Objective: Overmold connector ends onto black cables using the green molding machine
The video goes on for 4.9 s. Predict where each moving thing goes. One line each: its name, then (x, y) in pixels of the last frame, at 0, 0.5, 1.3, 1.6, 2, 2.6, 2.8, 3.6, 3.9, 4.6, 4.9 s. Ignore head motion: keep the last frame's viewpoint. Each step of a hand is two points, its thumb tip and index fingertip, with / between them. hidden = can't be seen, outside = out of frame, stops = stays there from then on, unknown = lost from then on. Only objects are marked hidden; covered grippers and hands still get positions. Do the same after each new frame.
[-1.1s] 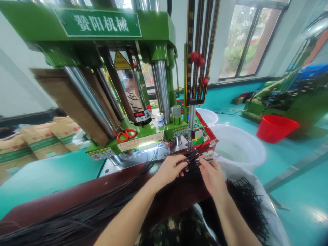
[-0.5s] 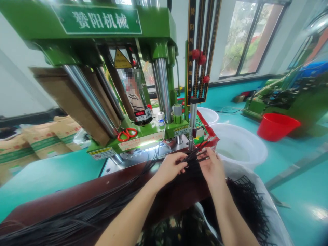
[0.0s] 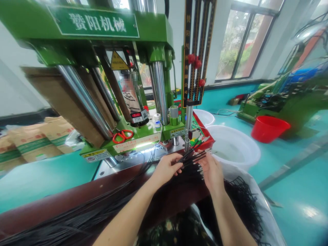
bunch of black cables with metal connectors: (189, 161) (188, 214) (174, 203) (171, 203) (170, 203) (170, 203) (170, 204) (171, 200) (177, 194) (193, 200) (188, 206)
left hand: (184, 164)/(185, 161) (200, 237)/(202, 232) (166, 185)/(166, 190) (161, 186)/(161, 194) (159, 188)/(159, 193) (160, 188)/(159, 193) (161, 189)/(159, 192) outside outside (197, 197)/(201, 207) (193, 190)/(199, 199)
right hand: (207, 152)/(202, 151) (183, 205)/(174, 211) (169, 204)/(170, 216) (166, 205)/(167, 215) (166, 204)/(168, 214) (164, 204)/(167, 215) (164, 205)/(167, 216) (165, 201)/(167, 212) (170, 192)/(167, 199) (186, 171)/(177, 167) (178, 180)/(168, 176)

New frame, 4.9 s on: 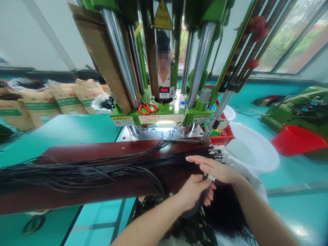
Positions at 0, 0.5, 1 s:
bunch of black cables with metal connectors: (204, 190) (189, 181) (170, 173)
left hand: (213, 178)/(214, 188) (194, 164)/(196, 172) (178, 159)/(177, 165)
right hand: (200, 165)/(189, 158) (185, 159)/(177, 149) (197, 146)/(194, 146)

